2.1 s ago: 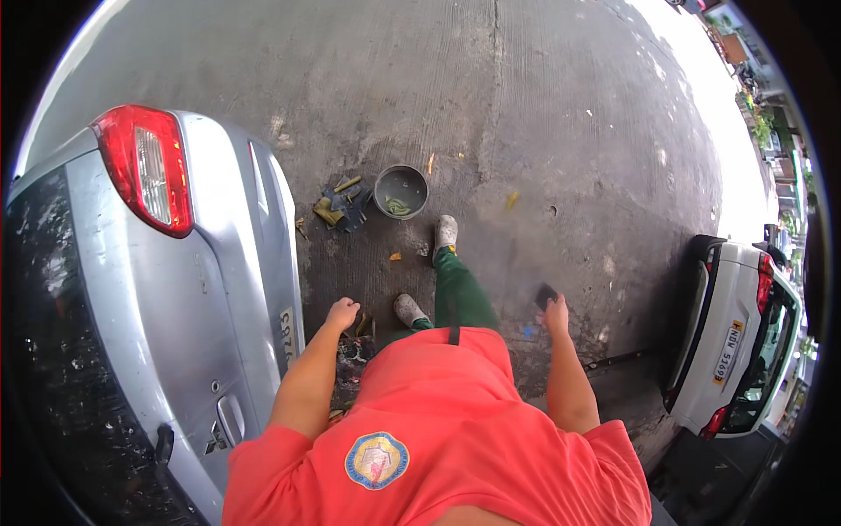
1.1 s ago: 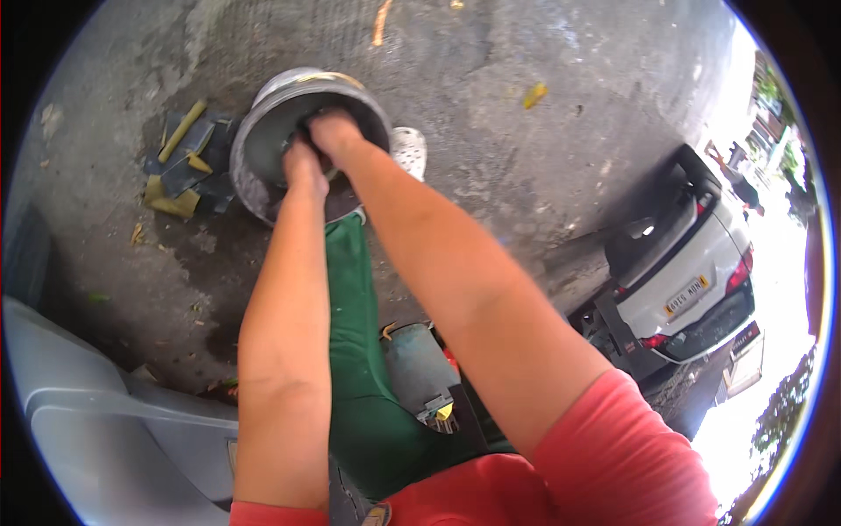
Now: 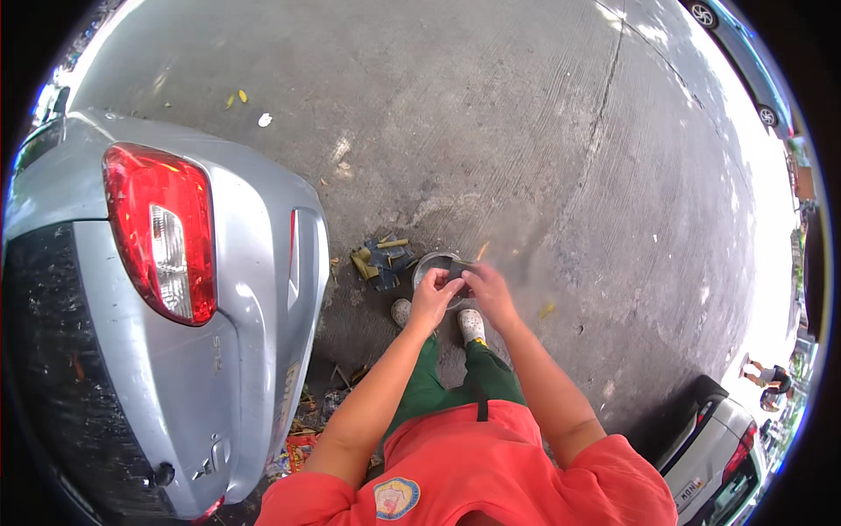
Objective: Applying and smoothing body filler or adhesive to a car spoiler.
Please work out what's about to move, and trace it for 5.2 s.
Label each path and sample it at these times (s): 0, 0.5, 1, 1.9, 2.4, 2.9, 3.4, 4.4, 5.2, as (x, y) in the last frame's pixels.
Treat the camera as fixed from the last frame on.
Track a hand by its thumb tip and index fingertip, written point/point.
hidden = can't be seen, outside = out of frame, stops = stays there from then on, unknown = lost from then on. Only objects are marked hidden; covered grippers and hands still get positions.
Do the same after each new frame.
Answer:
folded black sandpaper piece: (459, 271) (462, 273) (463, 293) (361, 412) (337, 485) hidden hidden (111, 520) (114, 525)
left hand: (462, 282)/(455, 278) (456, 273)/(453, 274) (449, 280)/(455, 289) (367, 405)/(362, 410) (330, 489)/(331, 483) (419, 496)/(407, 497) (303, 500)/(299, 492) unknown
right hand: (467, 272)/(464, 271) (473, 264)/(475, 262) (470, 280)/(478, 286) (350, 415)/(354, 407) (328, 490)/(331, 487) (393, 377)/(390, 365) (306, 475)/(306, 467) (114, 523)/(108, 517) outside/(114, 524)

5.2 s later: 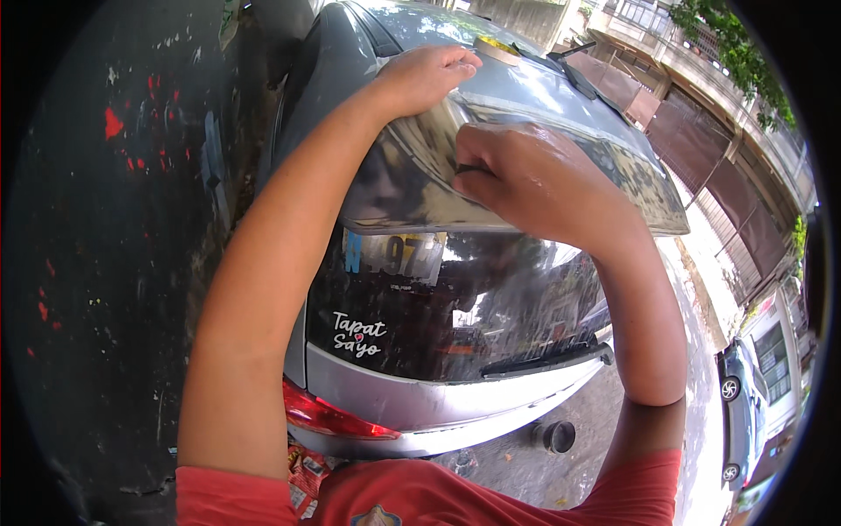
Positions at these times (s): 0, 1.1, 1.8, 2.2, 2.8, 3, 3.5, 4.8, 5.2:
folded black sandpaper piece: (473, 170) (483, 172) (485, 176) (508, 184) (485, 171) (479, 147) (550, 138) (553, 153) (553, 153)
left hand: (471, 71)/(475, 65) (470, 72)/(471, 68) (464, 72)/(467, 70) (456, 73)/(461, 73) (449, 73)/(459, 70) (451, 69)/(462, 67) (390, 85)/(406, 75) (409, 76)/(424, 86) (401, 60)/(413, 67)
right hand: (470, 184)/(489, 175) (474, 188)/(482, 172) (482, 193)/(486, 182) (505, 200)/(506, 186) (487, 185)/(494, 172) (480, 158)/(488, 152) (548, 140)/(544, 154) (561, 124)/(546, 135) (562, 123)/(547, 133)

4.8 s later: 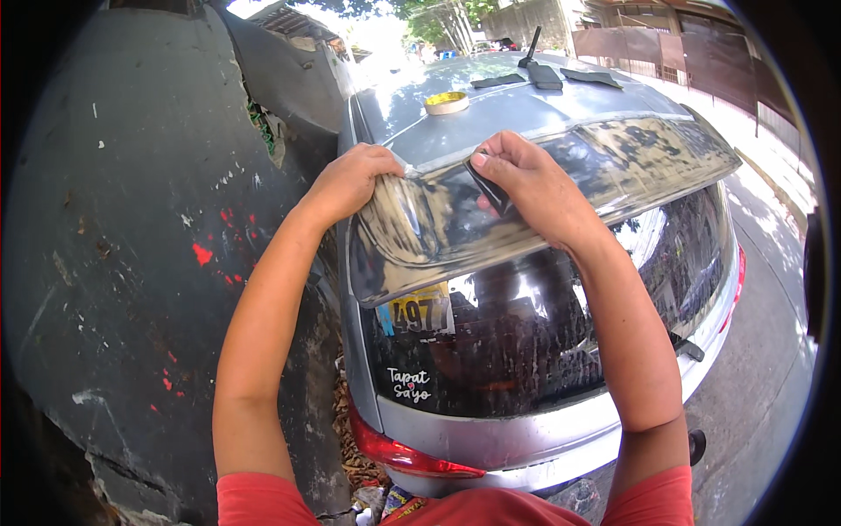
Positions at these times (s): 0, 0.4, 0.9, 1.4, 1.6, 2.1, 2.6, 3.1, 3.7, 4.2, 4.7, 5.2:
folded black sandpaper piece: (488, 185) (487, 186) (507, 181) (533, 367) (533, 427) (563, 427) (468, 405) (375, 380) (345, 285) (395, 167) stops
left hand: (378, 172)/(396, 172) (373, 159)/(387, 158) (366, 159)/(370, 159) (451, 382)/(445, 354) (519, 453)/(504, 436) (537, 443)/(530, 436) (438, 420)/(434, 406) (363, 381)/(362, 365) (336, 263)/(335, 252) (378, 126)/(388, 118) (388, 129)/(396, 129) (417, 115)/(421, 107)

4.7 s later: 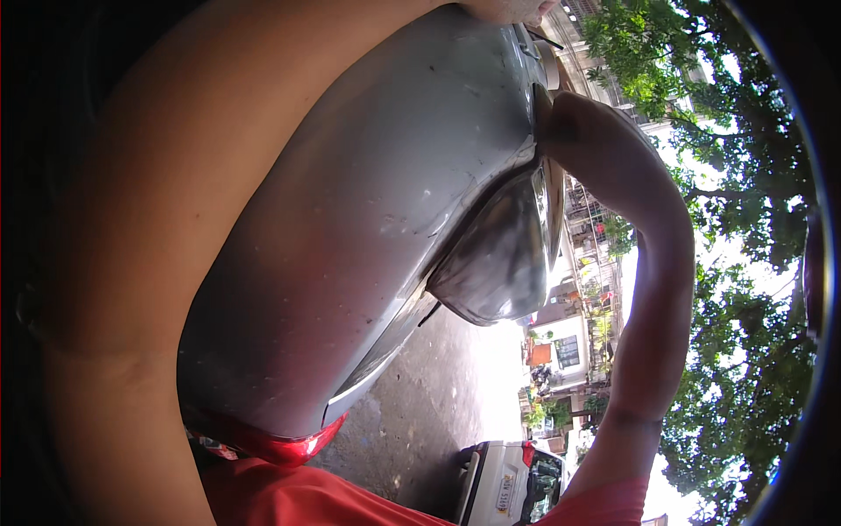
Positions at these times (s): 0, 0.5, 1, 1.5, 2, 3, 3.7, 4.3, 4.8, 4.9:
folded black sandpaper piece: (557, 128) (553, 124) (571, 157) (574, 150) (571, 131) (568, 103) (590, 122) (574, 90) (574, 144) (569, 188)
left hand: (533, 18)/(519, 13) (522, 17)/(526, 13) (494, 11)/(496, 6) (490, 17)/(495, 6) (521, 22)/(524, 19) (508, 13)/(512, 15) (502, 16)/(504, 12) (502, 10)/(505, 10) (515, 14)/(512, 14) (516, 12)/(508, 11)
right hand: (545, 121)/(554, 127) (550, 126)/(559, 130) (557, 149)/(564, 149) (545, 138)/(560, 141) (549, 121)/(565, 132) (549, 91)/(561, 103) (554, 110)/(567, 118) (546, 86)/(562, 95) (546, 138)/(558, 138) (548, 173)/(559, 171)

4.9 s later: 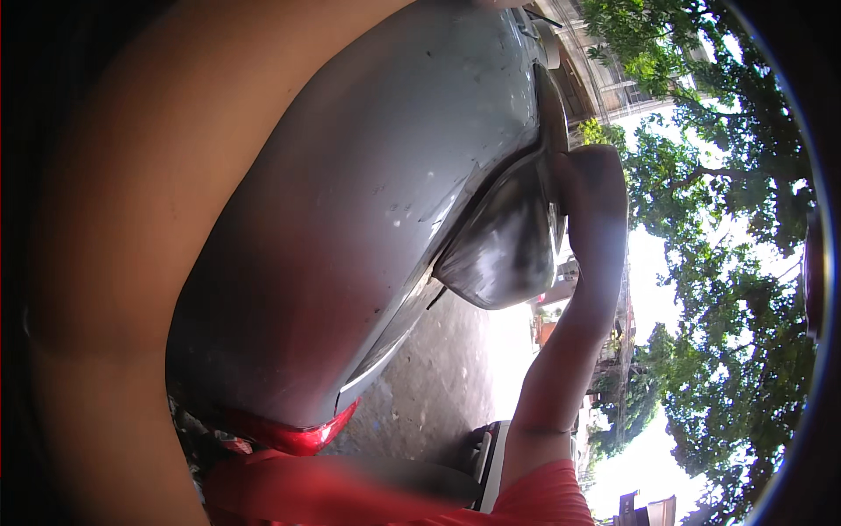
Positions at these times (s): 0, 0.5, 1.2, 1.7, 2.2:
folded black sandpaper piece: (578, 167) (584, 192) (546, 167) (509, 180) hidden
right hand: (557, 151)/(567, 149) (553, 171)/(565, 166) (526, 198)/(533, 156) (489, 225)/(495, 188) (505, 219)/(506, 186)

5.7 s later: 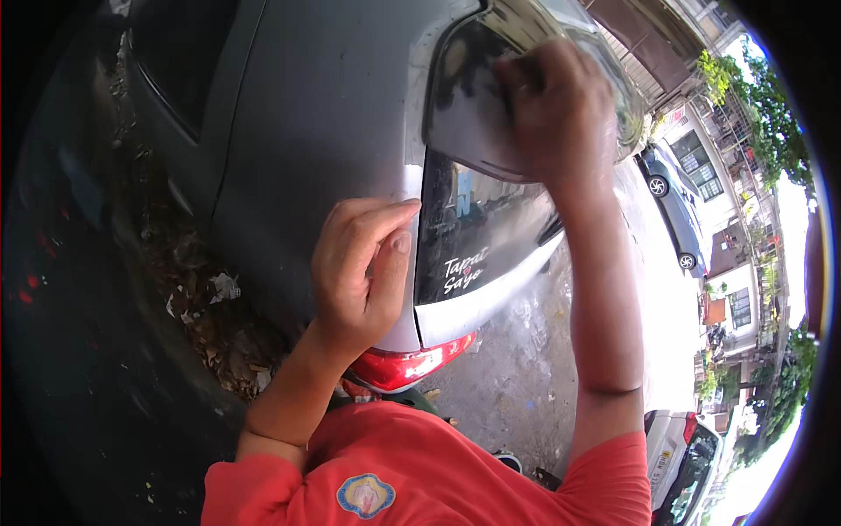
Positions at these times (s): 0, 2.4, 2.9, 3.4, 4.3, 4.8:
folded black sandpaper piece: (523, 76) hidden (603, 322) (586, 276) (513, 277) hidden
right hand: (506, 64)/(528, 75) (509, 431)/(508, 438) (603, 320)/(602, 325) (587, 277)/(585, 277) (523, 273)/(520, 277) (525, 273)/(524, 279)

